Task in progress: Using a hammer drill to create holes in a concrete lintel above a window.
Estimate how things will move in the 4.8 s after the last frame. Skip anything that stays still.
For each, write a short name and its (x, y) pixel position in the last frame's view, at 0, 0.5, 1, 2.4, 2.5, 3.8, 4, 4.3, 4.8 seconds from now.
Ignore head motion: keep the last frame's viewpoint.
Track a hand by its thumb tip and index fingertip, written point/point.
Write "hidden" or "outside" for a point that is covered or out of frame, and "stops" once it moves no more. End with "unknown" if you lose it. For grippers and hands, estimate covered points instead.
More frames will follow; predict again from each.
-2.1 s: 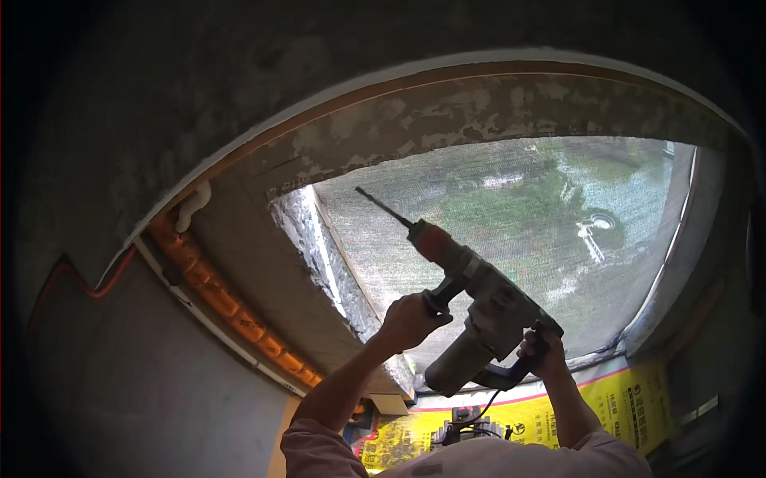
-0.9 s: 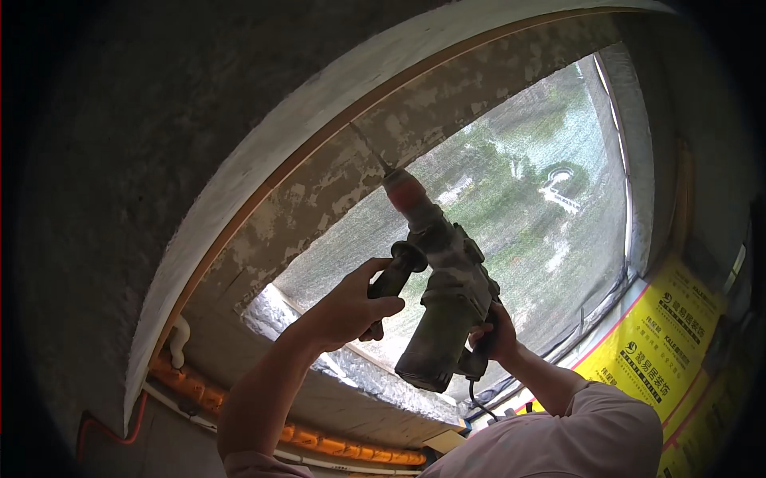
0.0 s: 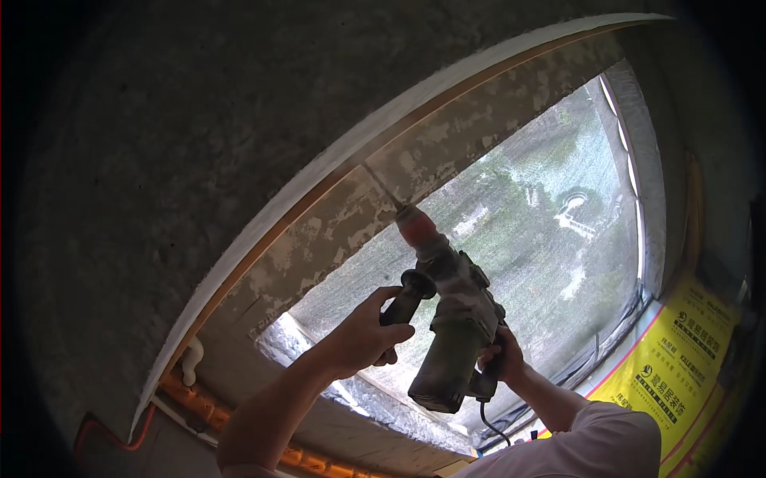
grey hammer drill with red collar: (462, 301) (456, 301) (462, 295) (465, 289) (464, 289) (464, 279) (467, 280) (464, 280) (457, 285)
left hand: (414, 336)/(404, 298) (380, 351)/(358, 306) (488, 374)/(489, 356) (494, 368)/(490, 350) (494, 369)/(490, 351) (489, 358)/(484, 343) (488, 359)/(482, 343) (495, 364)/(495, 345) (485, 369)/(480, 347)
right hand: (499, 327)/(492, 332) (495, 329)/(490, 333) (500, 327)/(485, 330) (502, 318)/(487, 333) (502, 318)/(486, 333) (504, 315)/(481, 314) (505, 315)/(482, 314) (501, 309)/(486, 318) (495, 317)/(477, 321)

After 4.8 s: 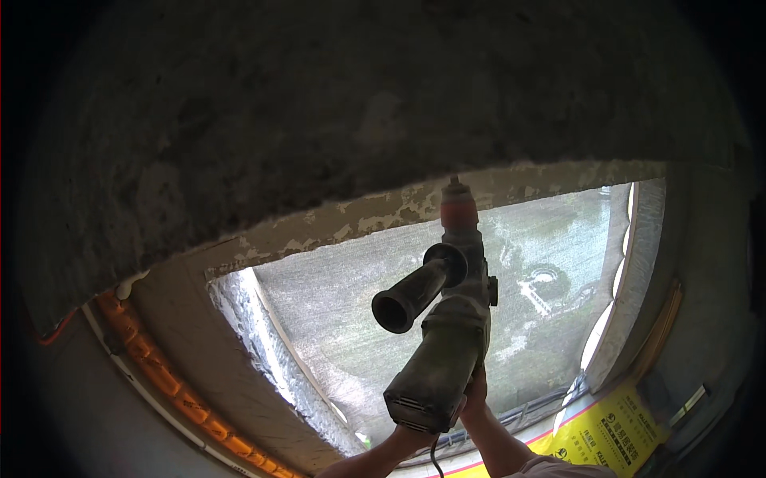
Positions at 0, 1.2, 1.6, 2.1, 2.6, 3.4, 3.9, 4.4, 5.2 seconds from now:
grey hammer drill with red collar: (460, 313) (455, 309) (452, 305) (456, 305) (460, 301) (462, 320) (465, 330) (473, 359) (454, 450)
left hand: (463, 406)/(461, 383) (452, 411)/(450, 383) (449, 407)/(452, 387) (455, 393)/(460, 378) (454, 390)/(453, 375) (462, 406)/(459, 394) (462, 417)/(461, 405) (445, 443)/(450, 415) (433, 461)/(431, 461)
right hand: (478, 357)/(466, 356) (474, 361)/(453, 352) (473, 356)/(453, 349) (476, 349)/(459, 348) (473, 348)/(457, 351) (471, 362)/(460, 365) (476, 369)/(463, 374) (488, 389)/(477, 394) (490, 452)/(491, 450)

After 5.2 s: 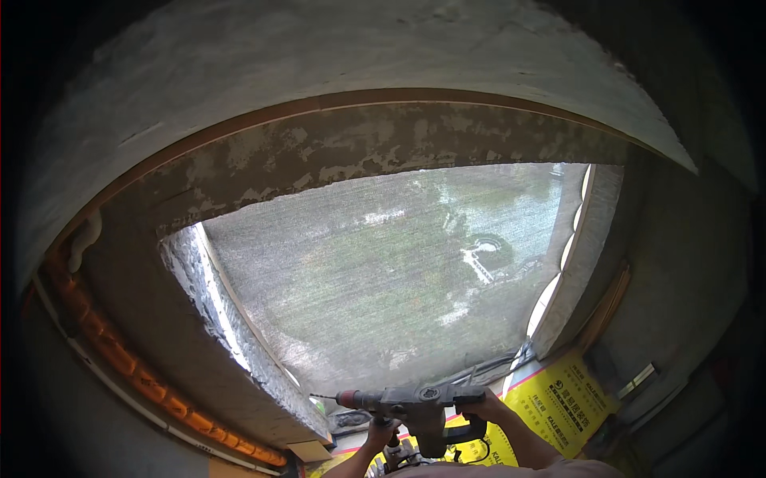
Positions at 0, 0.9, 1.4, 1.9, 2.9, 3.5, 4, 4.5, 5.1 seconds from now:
grey hammer drill with red collar: (421, 409) (420, 424) (430, 423) (432, 428) (484, 410) (495, 402) (531, 379) (512, 395) (534, 375)
left hand: (400, 421)/(398, 422) (398, 432)/(399, 430) (420, 432)/(416, 427) (421, 435)/(423, 426) unknown
right hand: (458, 408)/(460, 406) (453, 433)/(452, 428) (464, 435)/(464, 435) (452, 438)/(451, 435) (522, 412)/(520, 405) (526, 412)/(519, 404) (563, 374)/(556, 370) (562, 388)/(556, 382) (574, 366)/(565, 360)

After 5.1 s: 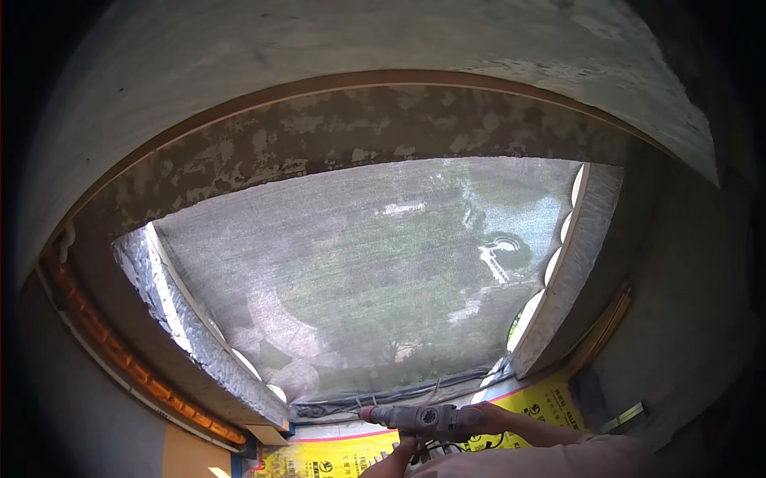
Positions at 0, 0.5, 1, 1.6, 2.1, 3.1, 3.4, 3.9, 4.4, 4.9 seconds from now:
grey hammer drill with red collar: (426, 422) (465, 405) (468, 406) (471, 400) (467, 401) (471, 378) (526, 311) (574, 279) (576, 295) (588, 261)
left hand: (436, 429)/(434, 414) (459, 406)/(447, 395) (464, 404)/(453, 394) (466, 411)/(454, 399) (456, 409)/(448, 398) (442, 393)/(441, 387) (489, 318)/(479, 321) (580, 277)/(562, 259) (584, 288)/(578, 277) (604, 260)/(596, 256)
right hand: (463, 432)/(458, 420) (504, 403)/(497, 395) (501, 412)/(493, 402) (501, 406)/(497, 400) (501, 406)/(496, 398) (517, 377)/(515, 376) (565, 328)/(556, 322) (571, 313)/(566, 311) (568, 329)/(557, 323) (579, 300)/(574, 299)

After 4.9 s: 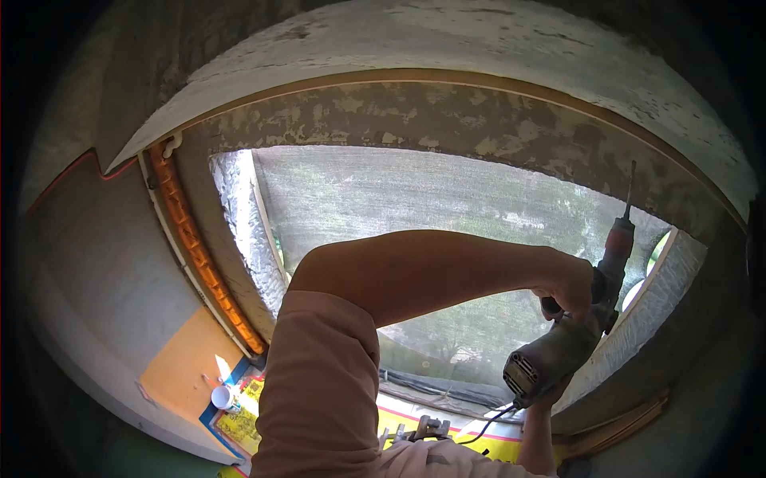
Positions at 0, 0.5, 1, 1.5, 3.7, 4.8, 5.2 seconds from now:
grey hammer drill with red collar: (584, 320) (600, 302) (575, 308) (573, 313) (561, 303) (561, 303) (563, 294)
left hand: (578, 320)/(574, 311) (610, 298)/(603, 287) (580, 311)/(569, 281) (595, 291)/(581, 272) (534, 360)/(535, 361) (535, 369)/(536, 365) (529, 375)/(538, 354)
right hand: (570, 365)/(564, 360) (582, 342)/(575, 331) (557, 344)/(554, 341) (552, 338)/(547, 336) (564, 335)/(556, 340) (559, 340)/(554, 337) (560, 336)/(552, 334)

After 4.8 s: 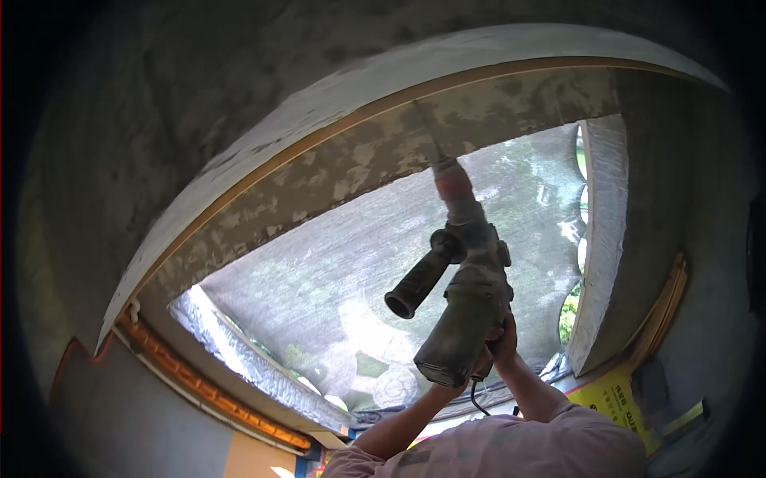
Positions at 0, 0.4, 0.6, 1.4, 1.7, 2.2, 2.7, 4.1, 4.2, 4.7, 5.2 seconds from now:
grey hammer drill with red collar: (479, 281) (479, 271) (480, 268) (463, 290) (454, 292) (448, 287) (447, 274) (459, 251) (456, 250) (462, 254) (455, 259)
left hand: (483, 354)/(484, 349) (487, 360)/(485, 337) (489, 354)/(484, 333) (474, 368)/(473, 353) (466, 365)/(466, 355) (456, 362)/(465, 356) (466, 350)/(468, 337) (481, 354)/(462, 325) (481, 353)/(460, 322) (480, 362)/(465, 331) (470, 351)/(467, 334)
right hand: (505, 310)/(495, 311) (505, 305)/(493, 309) (494, 319)/(487, 302) (490, 319)/(478, 316) (481, 317)/(472, 315) (477, 320)/(462, 314) (477, 306)/(461, 305) (482, 307)/(454, 310) (473, 310)/(446, 314) (479, 311)/(455, 314) (477, 299)/(464, 305)

